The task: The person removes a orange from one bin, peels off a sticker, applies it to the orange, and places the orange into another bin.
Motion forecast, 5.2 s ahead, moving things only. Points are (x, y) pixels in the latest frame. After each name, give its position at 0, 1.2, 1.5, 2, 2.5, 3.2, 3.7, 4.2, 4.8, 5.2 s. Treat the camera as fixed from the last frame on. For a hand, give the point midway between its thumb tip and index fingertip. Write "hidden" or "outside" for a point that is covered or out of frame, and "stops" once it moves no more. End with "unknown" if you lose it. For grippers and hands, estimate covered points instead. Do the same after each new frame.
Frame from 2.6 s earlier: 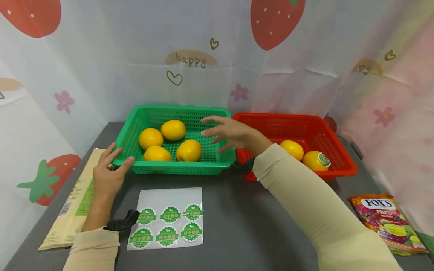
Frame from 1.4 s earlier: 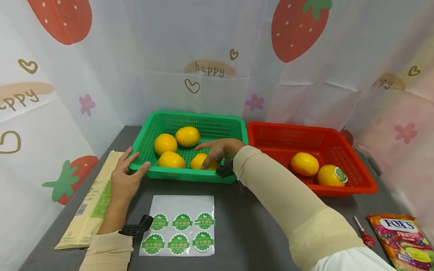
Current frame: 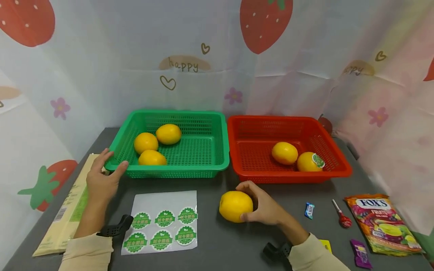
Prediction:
round green sticker: (188, 216) (188, 216) (187, 216) (193, 204) (230, 203) (236, 201) stops
left hand: (124, 155) (186, 205) (183, 203) (186, 194) (223, 191) (228, 190) (238, 198) (232, 190) (229, 192) (236, 197)
right hand: (234, 197) (233, 199) (232, 199) (233, 198) (232, 198) (232, 198) (233, 197) (233, 193) (270, 169) (330, 152)

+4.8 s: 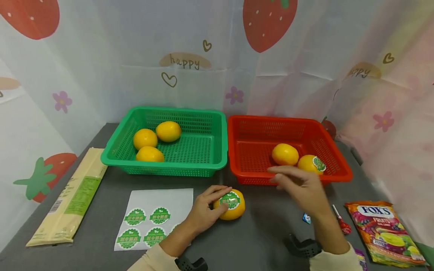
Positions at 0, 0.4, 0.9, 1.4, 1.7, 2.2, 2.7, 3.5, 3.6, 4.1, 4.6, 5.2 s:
orange: (229, 205) (231, 203) (246, 173) (269, 160) (270, 166) (274, 168) stops
round green sticker: (230, 200) (231, 199) (246, 167) (271, 152) (271, 160) (276, 161) stops
left hand: (226, 192) (232, 197) (245, 169) (267, 155) (268, 162) (264, 146) (152, 138) (123, 151) stops
right hand: (268, 170) (332, 156) (324, 163) (324, 162) (324, 162) (324, 161) (324, 162) (328, 150) (325, 139) (231, 109) (172, 128) (156, 146)

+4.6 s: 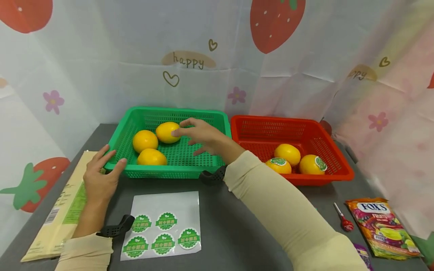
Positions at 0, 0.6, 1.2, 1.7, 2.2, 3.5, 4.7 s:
orange: (152, 159) (152, 159) (151, 158) (161, 142) (213, 175) (242, 207) (243, 208)
round green sticker: (166, 221) (166, 221) (166, 221) (166, 221) (166, 221) (166, 221) (195, 204)
left hand: (124, 154) (124, 154) (123, 154) (123, 154) (123, 154) (164, 199) (192, 191)
right hand: (176, 130) (157, 148) (153, 156) (162, 138) (211, 169) (239, 196) (239, 201)

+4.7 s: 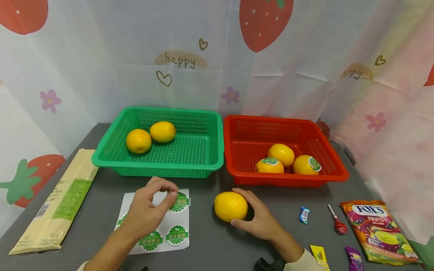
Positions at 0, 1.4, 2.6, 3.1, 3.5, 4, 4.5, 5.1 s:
orange: (231, 207) (231, 207) (230, 204) (230, 203) (231, 205) (226, 187) (247, 156) (248, 167)
round green sticker: (179, 202) (234, 204) (233, 198) (234, 197) (233, 201) (226, 184) (248, 151) (253, 163)
left hand: (178, 189) (234, 198) (232, 196) (231, 196) (229, 199) (228, 182) (246, 151) (221, 158)
right hand: (228, 200) (231, 195) (235, 190) (301, 155) (318, 161) stops

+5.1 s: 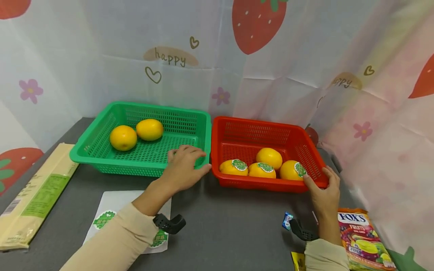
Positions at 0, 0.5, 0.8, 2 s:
left hand: (207, 159) (133, 139) (116, 133) (105, 147)
right hand: (306, 167) (306, 167) (306, 167) (190, 93)

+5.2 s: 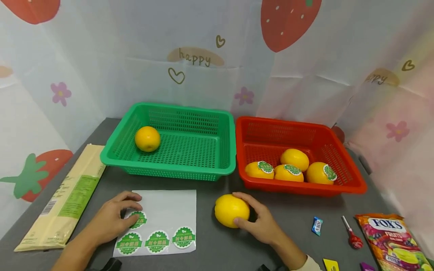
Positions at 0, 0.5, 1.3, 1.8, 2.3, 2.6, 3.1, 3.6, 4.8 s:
orange: (232, 211) (231, 210) (231, 212) (231, 212) (231, 212) (230, 212) (230, 211) (232, 210) (245, 176)
round green sticker: (136, 220) (142, 209) (228, 212) (232, 209) (231, 209) (231, 209) (229, 208) (237, 205) (245, 173)
left hand: (145, 209) (148, 198) (228, 198) (235, 198) (235, 194) (231, 201) (230, 197) (233, 201) (243, 170)
right hand: (229, 201) (230, 202) (230, 202) (230, 202) (229, 202) (229, 202) (231, 199) (238, 195) (338, 174)

